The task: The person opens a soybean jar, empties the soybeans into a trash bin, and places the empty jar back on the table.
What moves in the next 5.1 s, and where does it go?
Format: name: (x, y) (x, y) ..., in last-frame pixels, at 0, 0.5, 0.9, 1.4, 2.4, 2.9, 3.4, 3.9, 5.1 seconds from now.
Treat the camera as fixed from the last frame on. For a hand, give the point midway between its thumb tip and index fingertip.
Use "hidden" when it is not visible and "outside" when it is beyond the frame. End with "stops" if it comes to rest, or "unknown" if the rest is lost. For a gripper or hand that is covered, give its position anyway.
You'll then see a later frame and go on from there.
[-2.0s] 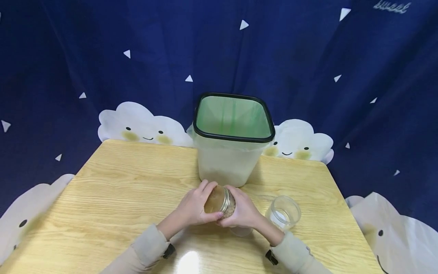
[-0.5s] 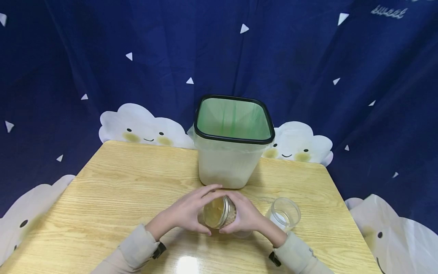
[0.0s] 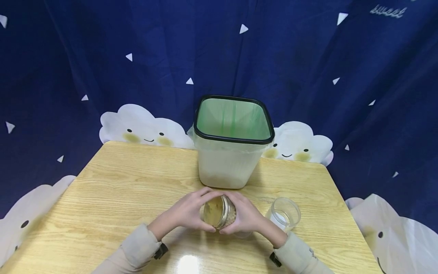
clear plastic soybean jar: (227, 212) (227, 212) (228, 212) (228, 211) (227, 210) (228, 212) (227, 211) (227, 209) (238, 202)
round silver metal lid: (215, 211) (215, 211) (216, 211) (214, 210) (215, 208) (215, 210) (212, 209) (207, 201) (174, 211)
left hand: (221, 212) (222, 214) (221, 216) (222, 208) (223, 210) (221, 214) (220, 208) (213, 199) (180, 209)
right hand: (221, 212) (221, 211) (221, 211) (220, 211) (222, 210) (222, 211) (219, 212) (225, 209) (240, 201)

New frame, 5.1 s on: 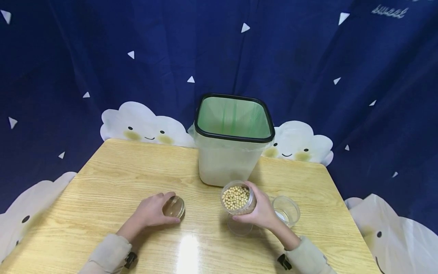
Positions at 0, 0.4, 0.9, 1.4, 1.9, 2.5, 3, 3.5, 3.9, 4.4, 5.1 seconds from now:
clear plastic soybean jar: (238, 200) (239, 200) (244, 197) (249, 194) (252, 190) (257, 184) (269, 174) (281, 150) (282, 132) (278, 107) (271, 102)
left hand: (180, 207) (179, 206) (182, 173) (185, 146) (189, 124) (204, 121) stops
right hand: (240, 199) (240, 200) (245, 197) (249, 194) (252, 190) (257, 183) (268, 172) (281, 147) (281, 129) (277, 104) (269, 103)

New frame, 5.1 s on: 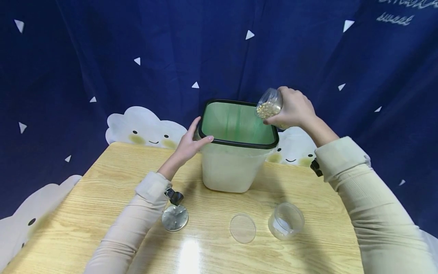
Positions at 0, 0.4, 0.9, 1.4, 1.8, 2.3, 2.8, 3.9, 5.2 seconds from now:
clear plastic soybean jar: (275, 107) (275, 105) (279, 103) (275, 104) (270, 105) (266, 105) (266, 105) (270, 105) (261, 149)
right hand: (273, 108) (273, 108) (279, 105) (276, 106) (270, 105) (265, 106) (267, 105) (272, 107) (263, 151)

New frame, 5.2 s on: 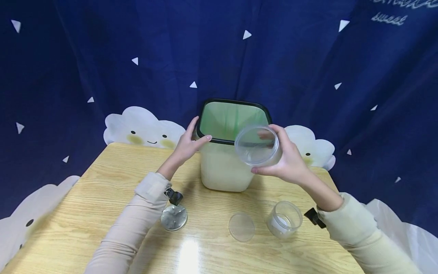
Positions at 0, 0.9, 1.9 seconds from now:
clear plastic soybean jar: (259, 148) (232, 189) (211, 214)
right hand: (261, 149) (233, 188) (212, 209)

